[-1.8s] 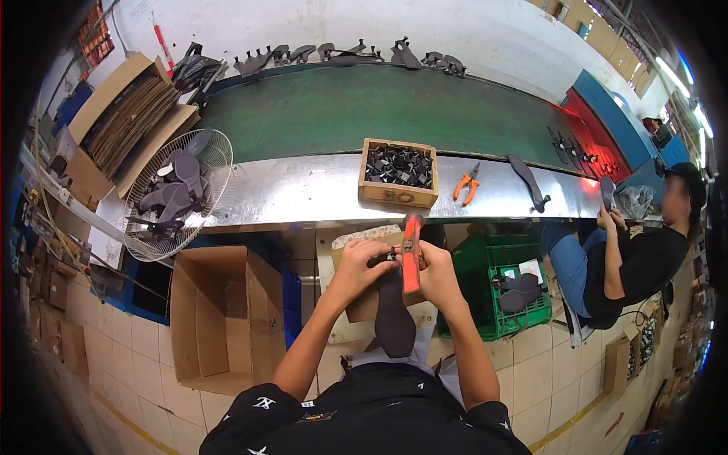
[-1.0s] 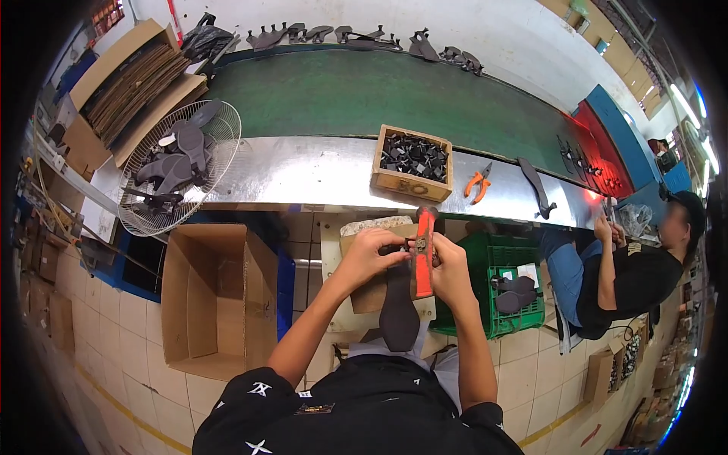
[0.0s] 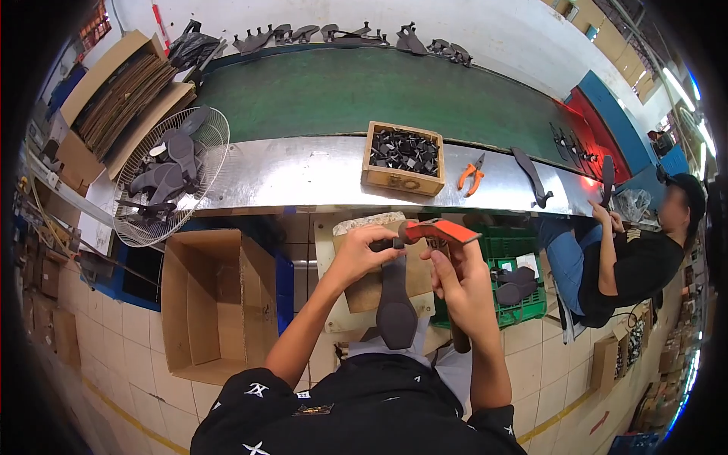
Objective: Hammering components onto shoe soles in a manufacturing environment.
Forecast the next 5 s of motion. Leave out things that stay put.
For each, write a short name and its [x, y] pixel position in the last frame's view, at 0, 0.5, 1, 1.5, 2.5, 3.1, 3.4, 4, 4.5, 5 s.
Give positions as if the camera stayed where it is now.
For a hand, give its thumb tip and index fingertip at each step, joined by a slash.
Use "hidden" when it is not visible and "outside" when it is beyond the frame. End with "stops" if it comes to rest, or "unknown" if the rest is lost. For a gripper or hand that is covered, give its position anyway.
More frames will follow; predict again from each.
red-headed hammer with wooden handle: [441, 239] [425, 250] [420, 260] [457, 255] [420, 268] [476, 240] [459, 252] [512, 223] [375, 273] [375, 273]
dark gray heeled shoe sole: [395, 296] [396, 301] [395, 300] [394, 303] [447, 393] [410, 312] [406, 284] [406, 287] [457, 391] [477, 385]
left hand: [401, 254]/[397, 240] [397, 255]/[396, 238] [397, 272]/[371, 205] [391, 267]/[392, 244] [459, 378]/[461, 371] [383, 253]/[384, 237] [381, 251]/[374, 230] [387, 252]/[378, 234] [453, 369]/[444, 370] [470, 358]/[468, 351]
right hand: [434, 256]/[437, 232] [421, 265]/[430, 251] [420, 276]/[423, 251] [448, 266]/[445, 249] [469, 315]/[467, 284] [470, 287]/[469, 273] [474, 300]/[471, 282] [494, 270]/[490, 252] [417, 299]/[410, 274] [494, 379]/[477, 334]

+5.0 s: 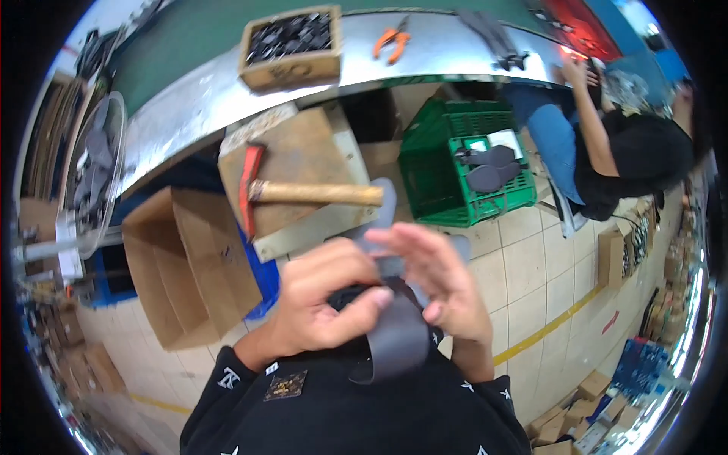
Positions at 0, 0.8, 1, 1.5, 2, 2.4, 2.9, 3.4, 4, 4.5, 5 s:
red-headed hammer with wooden handle: [287, 192] [287, 192] [287, 192] [287, 192] [285, 186] [388, 133] [497, 224] [527, 239] [524, 194] [382, 182] [399, 125]
dark gray heeled shoe sole: [500, 36] [501, 29] [488, 27] [567, 75] [218, 308] [270, 224] [287, 212] [287, 212] [287, 212] [287, 212] [294, 193]
small black heel tip: hidden hidden hidden hidden hidden hidden hidden [276, 38] [420, 170] hidden hidden
left hand: [383, 291]/[377, 281] [508, 61]/[497, 43] [503, 50]/[495, 46] outside [199, 207]/[217, 192] [262, 140]/[265, 127] [266, 48]/[266, 44] [273, 41]/[275, 37] [395, 174]/[401, 181] [352, 176]/[342, 153] [287, 139]/[272, 119]
right hand: [421, 324]/[394, 251] [456, 245]/[462, 242] [443, 271]/[449, 266] [445, 236]/[447, 232] [348, 203]/[350, 170] [414, 214]/[429, 197] [457, 227]/[462, 241] [490, 225]/[481, 207] [422, 198]/[427, 135] [378, 219]/[397, 203] [361, 161]/[358, 148]

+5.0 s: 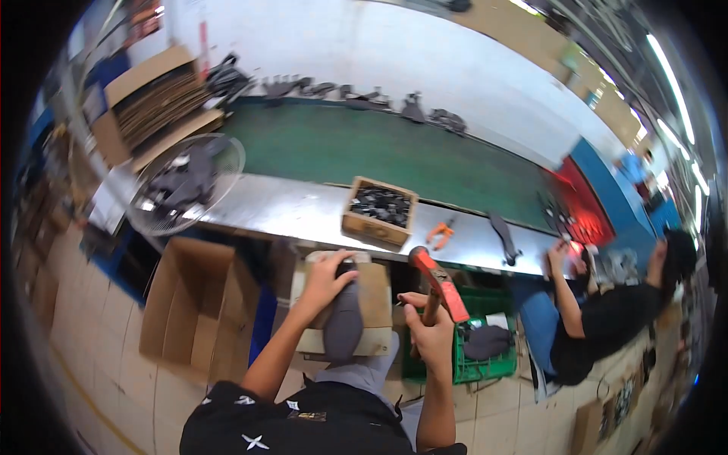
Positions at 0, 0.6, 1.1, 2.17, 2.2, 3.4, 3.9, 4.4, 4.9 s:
red-headed hammer with wooden handle: [437, 291] [353, 258] [351, 262] [358, 276] [359, 276] [363, 261] [346, 303] stops
dark gray heeled shoe sole: [345, 312] [344, 325] [344, 328] [343, 328] [343, 329] [354, 370] [367, 414] [383, 443] outside
small black heel tip: hidden [342, 274] [338, 276] hidden hidden [362, 332] [396, 384] [431, 429] outside
left hand: [355, 274]/[350, 255] [352, 280]/[348, 269] [351, 282]/[348, 270] [349, 285]/[348, 276] [348, 285]/[348, 276] [361, 341]/[358, 335] [387, 399]/[383, 397] [415, 437]/[419, 435] outside
right hand: [406, 306]/[406, 298] [355, 272]/[360, 267] [356, 279]/[357, 268] [362, 303]/[368, 284] [362, 303]/[368, 283] [370, 290]/[377, 268] [410, 392]/[391, 367] [428, 435]/[430, 414] outside/[446, 441]

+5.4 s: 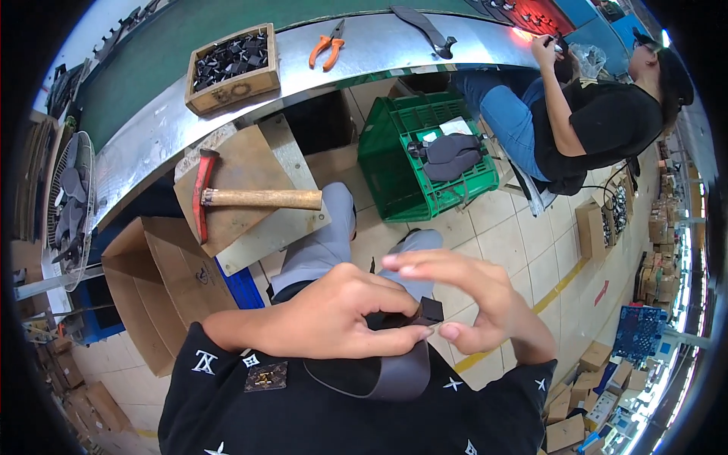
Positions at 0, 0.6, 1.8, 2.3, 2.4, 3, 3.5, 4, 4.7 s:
dark gray heeled shoe sole: [396, 370] [389, 358] [370, 367] [367, 421] [364, 422] [375, 407] [390, 358] [358, 323] [63, 236]
small black heel tip: [430, 309] [413, 307] [399, 312] [427, 394] [426, 392] [424, 366] [412, 299] [371, 257] hidden
left hand: [413, 341]/[409, 326] [399, 322]/[397, 308] [394, 335]/[382, 336] [403, 411]/[409, 402] [403, 410]/[407, 401] [409, 386]/[409, 380] [412, 326]/[387, 331] [378, 275]/[357, 289] [78, 234]/[65, 248]
right hand: [431, 320]/[407, 271] [411, 317]/[381, 279] [406, 324]/[385, 298] [431, 395]/[421, 377] [429, 391]/[420, 372] [426, 368]/[421, 350] [435, 329]/[410, 277] [401, 255]/[390, 203] [422, 216]/[411, 218]

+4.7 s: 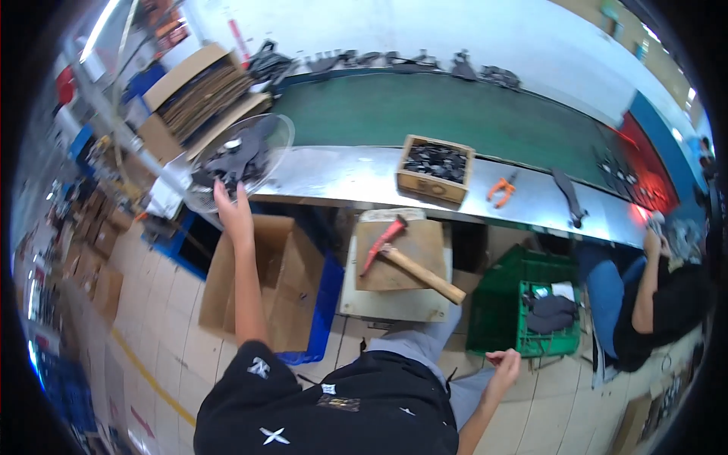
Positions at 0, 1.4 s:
dark gray heeled shoe sole: [227, 173] [205, 184]
dark gray heeled shoe sole: [569, 196] [534, 156]
left hand: [245, 185]/[223, 181] [295, 299]/[297, 290]
right hand: [510, 351]/[501, 350] [552, 146]/[551, 150]

